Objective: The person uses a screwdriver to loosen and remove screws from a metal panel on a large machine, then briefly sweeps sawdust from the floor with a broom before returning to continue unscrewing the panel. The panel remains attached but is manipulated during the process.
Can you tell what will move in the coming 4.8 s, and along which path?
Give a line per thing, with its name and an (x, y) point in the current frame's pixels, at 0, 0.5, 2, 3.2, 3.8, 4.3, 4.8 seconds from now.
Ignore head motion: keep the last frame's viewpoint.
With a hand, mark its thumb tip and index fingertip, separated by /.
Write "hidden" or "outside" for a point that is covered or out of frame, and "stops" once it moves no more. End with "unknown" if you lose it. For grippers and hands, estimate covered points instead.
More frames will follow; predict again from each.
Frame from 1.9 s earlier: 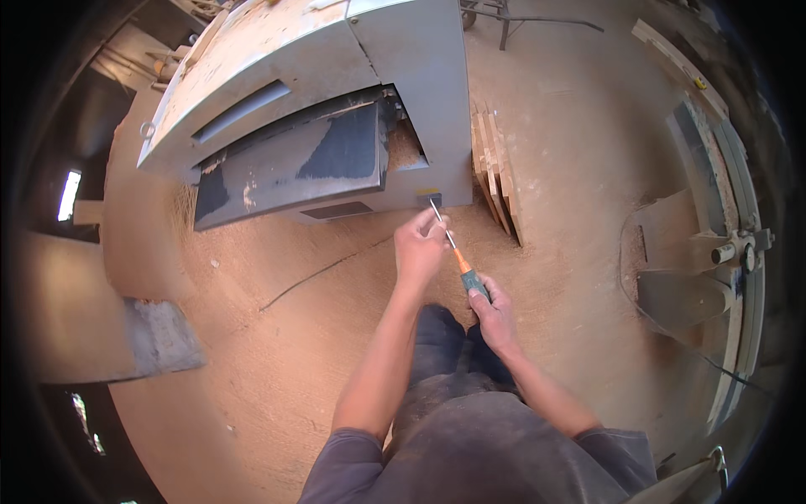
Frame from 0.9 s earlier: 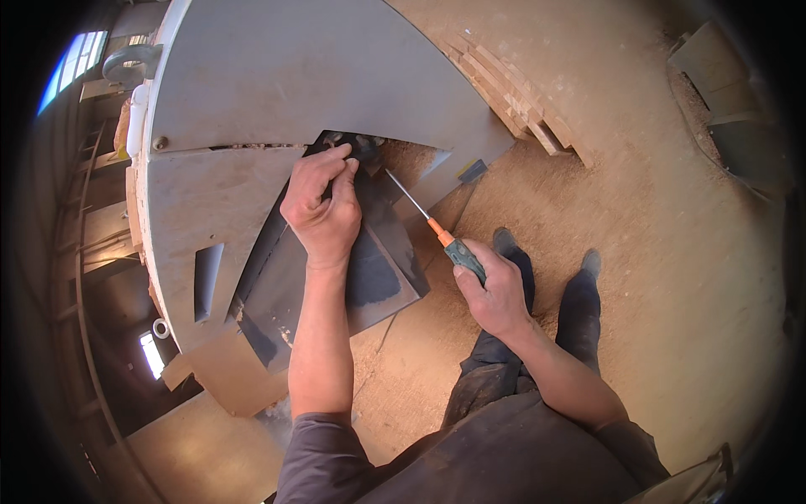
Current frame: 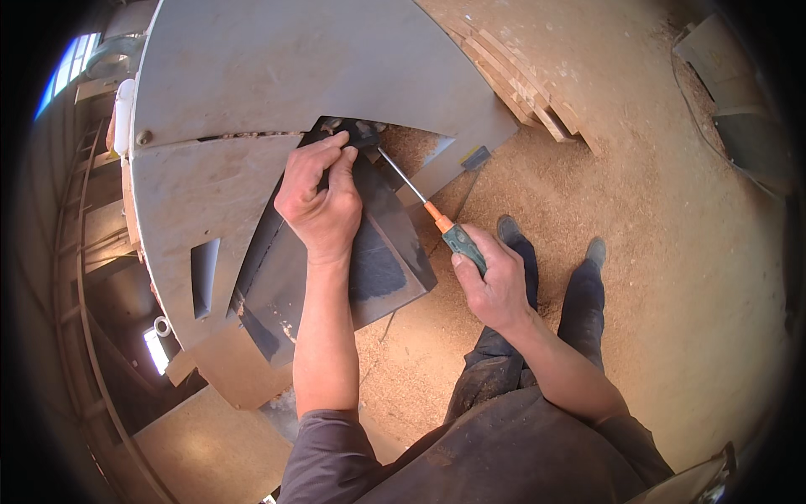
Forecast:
screwdriver with green and orange handle: (442, 222) (440, 222) (454, 222) (452, 222) (453, 217) (459, 219) (456, 224)
left hand: (348, 151)/(342, 150) (349, 154)/(341, 153) (432, 224)/(458, 202) (433, 216)/(452, 199) (386, 163)/(394, 144) (386, 154)/(389, 143) (384, 156)/(391, 141)
right hand: (461, 258)/(462, 230) (453, 267)/(455, 221) (488, 245)/(487, 235) (461, 253)/(464, 244) (465, 248)/(463, 248) (466, 254)/(475, 219) (472, 264)/(468, 246)

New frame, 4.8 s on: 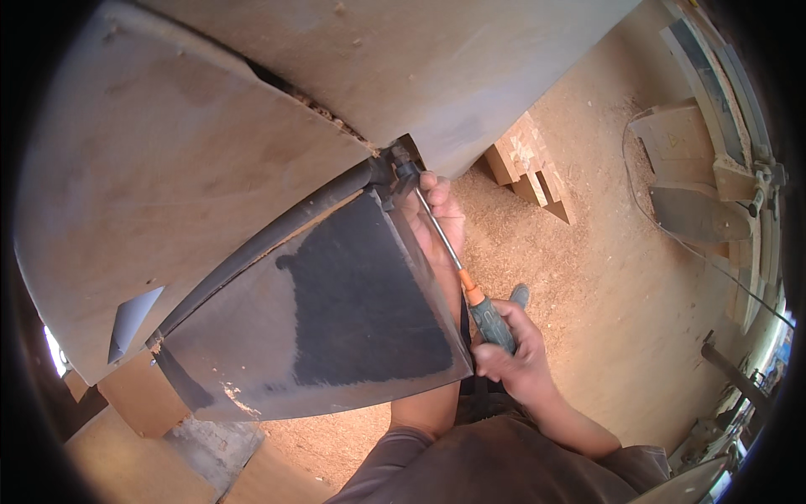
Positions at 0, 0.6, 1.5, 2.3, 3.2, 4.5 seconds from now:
black locking lever handle: (404, 183) (398, 182) (395, 186) (398, 183) (407, 184) (420, 176)
left hand: (396, 193)/(407, 177) (387, 193)/(401, 177) (388, 195)/(404, 175) (385, 188)/(415, 167) (400, 191)/(424, 162) (393, 189)/(419, 160)
right hand: (495, 335)/(474, 310) (487, 337)/(474, 303) (500, 306)/(462, 321) (478, 330)/(471, 299) (514, 300)/(464, 310) (479, 316)/(486, 285)

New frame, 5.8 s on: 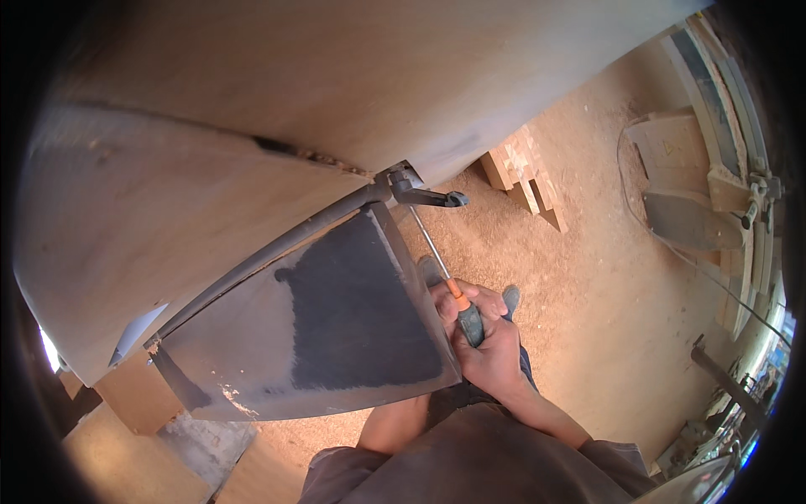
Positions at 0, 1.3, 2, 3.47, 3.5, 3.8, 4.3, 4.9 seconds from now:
screwdriver with green and orange handle: (458, 296) (447, 344) (426, 367) (428, 371) stops
black locking lever handle: (428, 198) (423, 170) (431, 185) (442, 177) (443, 177) (443, 178) (417, 181) (424, 185)
left hand: (449, 307)/(474, 293) (433, 318)/(442, 320) (414, 343)/(419, 340) (421, 346)/(427, 349) stops
right hand: (460, 330)/(460, 296) (431, 192)/(434, 172) (420, 190)/(424, 186) (425, 184)/(424, 170) (427, 181)/(423, 170) (435, 169)/(420, 174) (433, 176)/(415, 182) (399, 188)/(406, 178)

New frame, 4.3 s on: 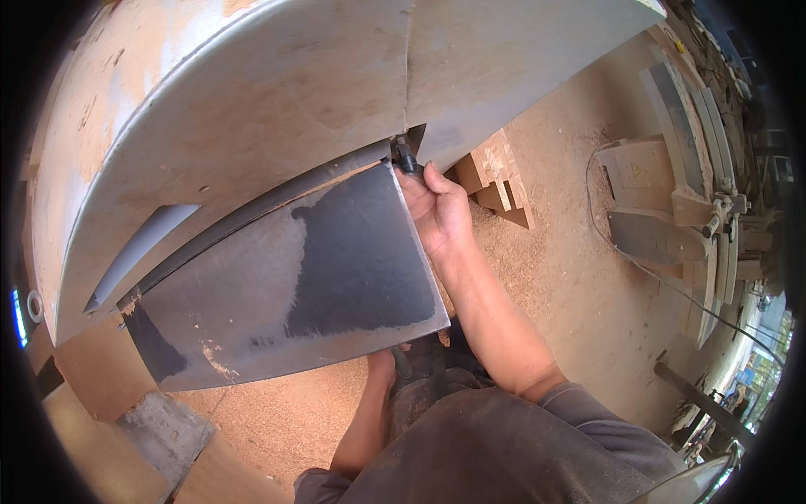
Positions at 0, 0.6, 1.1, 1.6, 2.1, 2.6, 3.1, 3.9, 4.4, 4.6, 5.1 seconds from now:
screwdriver with green and orange handle: (399, 357) (402, 359) (401, 359) (407, 359) (403, 357) (403, 360) (404, 362) (408, 361) (443, 352) (463, 366) (474, 388)
left hand: (394, 334)/(397, 332) (395, 333)/(400, 333) (392, 332)/(398, 332) (399, 330)/(404, 331) (396, 331)/(402, 331) (397, 331)/(400, 332) (397, 334)/(400, 337) (399, 333)/(407, 338) (441, 348)/(451, 346) (460, 364)/(468, 363) (469, 384)/(479, 379)
right hand: (429, 163)/(412, 167) (407, 162)/(414, 155) (429, 188)/(432, 165) (405, 196)/(395, 187) (391, 187)/(387, 172) (400, 188)/(397, 180) (394, 184)/(391, 180) (407, 204)/(408, 188) (455, 371)/(449, 357) (475, 384)/(467, 368) (485, 394)/(483, 394)

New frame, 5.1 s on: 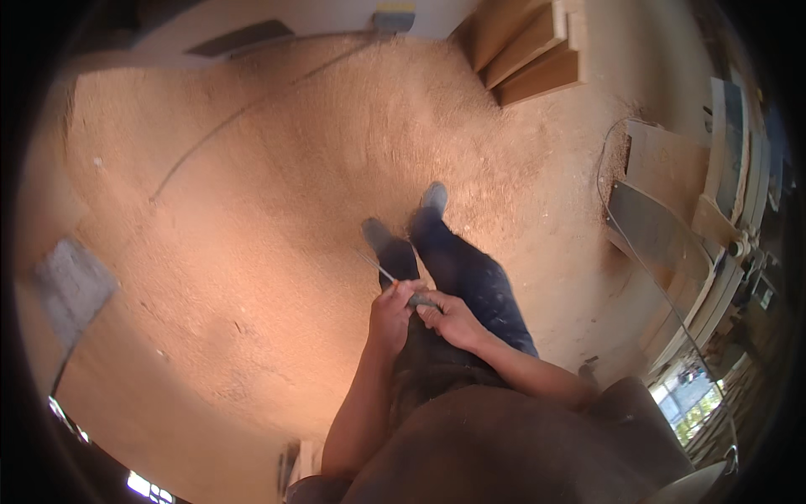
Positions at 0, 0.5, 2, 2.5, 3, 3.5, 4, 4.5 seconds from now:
screwdriver with green and orange handle: (405, 292) (415, 243) (384, 218) (370, 212) (370, 212) (377, 209) stops
left hand: (400, 283)/(416, 282) (409, 241)/(416, 241) (377, 211)/(387, 213) (364, 209)/(376, 210) (365, 209)/(375, 212) (372, 207)/(381, 208) (374, 211)/(385, 211) (378, 208)/(386, 207)
right hand: (419, 307)/(415, 307) (429, 253)/(427, 249) (401, 170)/(395, 161) (396, 108)/(396, 85) (388, 136)/(381, 128) (352, 152)/(346, 132) (429, 127)/(424, 119) (376, 158)/(357, 140)

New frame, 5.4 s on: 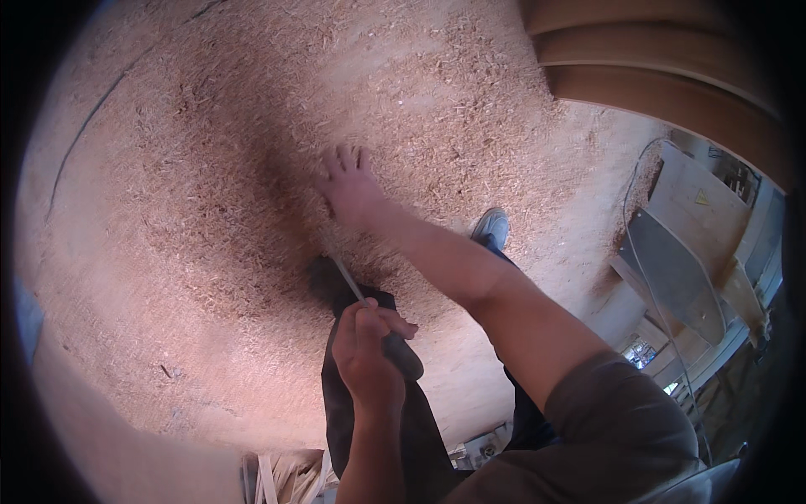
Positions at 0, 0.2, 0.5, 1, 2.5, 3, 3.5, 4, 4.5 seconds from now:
screwdriver with green and orange handle: (374, 316) (368, 322) (349, 324) (333, 328) (307, 320) (309, 318) (322, 301) (314, 303) (295, 300)
left hand: (364, 311)/(376, 301) (355, 315)/(371, 306) (332, 316)/(348, 307) (315, 319)/(326, 304) (292, 322)/(308, 303) (292, 318)/(309, 301) (308, 298)/(322, 280) (297, 301)/(319, 293) (281, 300)/(305, 292)
right hand: (339, 201)/(318, 174) (397, 202)/(382, 184) (484, 175)/(484, 164) (471, 216)/(474, 166) (308, 51)/(282, 26) (363, 60)/(358, 58) (333, 166)/(313, 148) (363, 4)/outside (408, 7)/outside

